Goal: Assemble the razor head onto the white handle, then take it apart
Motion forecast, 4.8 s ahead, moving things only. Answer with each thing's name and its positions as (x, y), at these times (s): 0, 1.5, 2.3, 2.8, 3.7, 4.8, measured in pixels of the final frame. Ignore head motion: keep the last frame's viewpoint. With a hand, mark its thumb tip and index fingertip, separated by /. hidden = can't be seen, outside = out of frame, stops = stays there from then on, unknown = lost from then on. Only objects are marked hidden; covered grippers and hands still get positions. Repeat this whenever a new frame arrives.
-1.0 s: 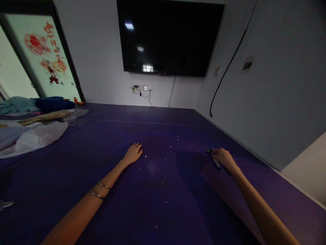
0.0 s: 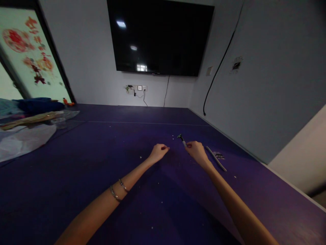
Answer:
grey and black razor: (183, 142) (152, 155) (153, 152) stops
white toothbrush: (216, 159) hidden (213, 155) (193, 153) (162, 155) (162, 156)
left hand: (168, 147)/(168, 151) (155, 151)/(153, 154) (156, 154)/(152, 157) (157, 153)/(153, 156) (157, 151)/(154, 156) (148, 146)/(148, 149)
right hand: (187, 147)/(185, 147) (205, 153)/(203, 152) (216, 162)/(220, 166) (192, 158)/(195, 164) (161, 157)/(166, 159) (218, 158)/(215, 151)

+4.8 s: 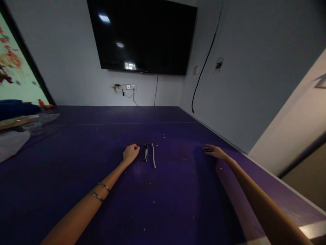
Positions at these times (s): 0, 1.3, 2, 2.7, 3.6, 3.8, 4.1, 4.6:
grey and black razor: (146, 152) (146, 152) (146, 152) (146, 152) (146, 152) (146, 152) (146, 154) (141, 146)
dark razor blade cartridges: (207, 149) (160, 148) stops
left hand: (138, 147)/(138, 150) (138, 149)/(139, 151) (137, 147)/(138, 150) (128, 148)/(127, 144) (134, 144)/(134, 146) (147, 149)/(143, 151) (149, 149)/(147, 150) (142, 140)/(144, 144)
right hand: (206, 152)/(204, 146) (160, 154)/(158, 146) (164, 148)/(163, 144) (175, 148)/(173, 145) stops

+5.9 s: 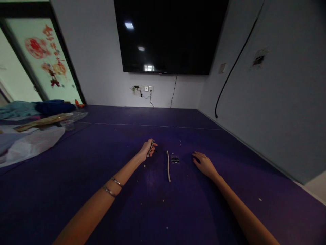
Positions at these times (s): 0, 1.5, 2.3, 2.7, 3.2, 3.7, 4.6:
grey and black razor: (151, 148) (165, 147) (165, 146) (165, 150) (169, 151) (167, 151) (165, 152)
white toothbrush: (168, 167) (169, 162) (181, 146) (181, 149) (182, 147) (180, 150) (179, 152)
left hand: (153, 140)/(156, 145) (171, 147)/(168, 145) (172, 150)/(169, 148) (174, 154)/(171, 152) stops
right hand: (194, 159)/(191, 155) (171, 166)/(173, 170) (193, 149)/(188, 147) stops

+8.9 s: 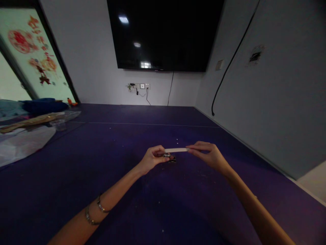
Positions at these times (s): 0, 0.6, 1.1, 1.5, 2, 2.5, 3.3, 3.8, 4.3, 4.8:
grey and black razor: (166, 155) (164, 155) (164, 152) (160, 146) (160, 148) (163, 146) (162, 146) (159, 144) (160, 144) (162, 145)
white toothbrush: (177, 150) (179, 154) (186, 144) (192, 129) (176, 146) (173, 152) (173, 150) (168, 157) (171, 155) (172, 153)
left hand: (170, 159)/(167, 157) (170, 159)/(168, 156) (170, 157)/(167, 154) (164, 148)/(162, 147) stops
right hand: (189, 152)/(184, 149) (192, 153)/(187, 151) (197, 147)/(193, 144) (195, 141)/(191, 136) (178, 154)/(175, 146) (175, 166)/(173, 154) (173, 167)/(172, 156) stops

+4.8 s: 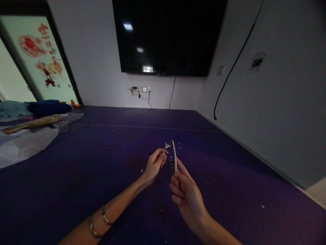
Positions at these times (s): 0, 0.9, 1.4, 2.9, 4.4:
grey and black razor: (165, 150) (163, 148) (166, 150) (167, 156) (170, 164)
white toothbrush: (175, 159) (174, 163) (178, 158) (184, 153) (185, 159)
left hand: (166, 152)/(167, 153) (165, 151)/(167, 152) (166, 152)/(169, 153) (170, 157)/(170, 158) (173, 160)/(176, 165)
right hand: (177, 174)/(175, 162) (177, 175)/(175, 163) (179, 173)/(176, 161) (189, 155)/(194, 167) (190, 159)/(195, 171)

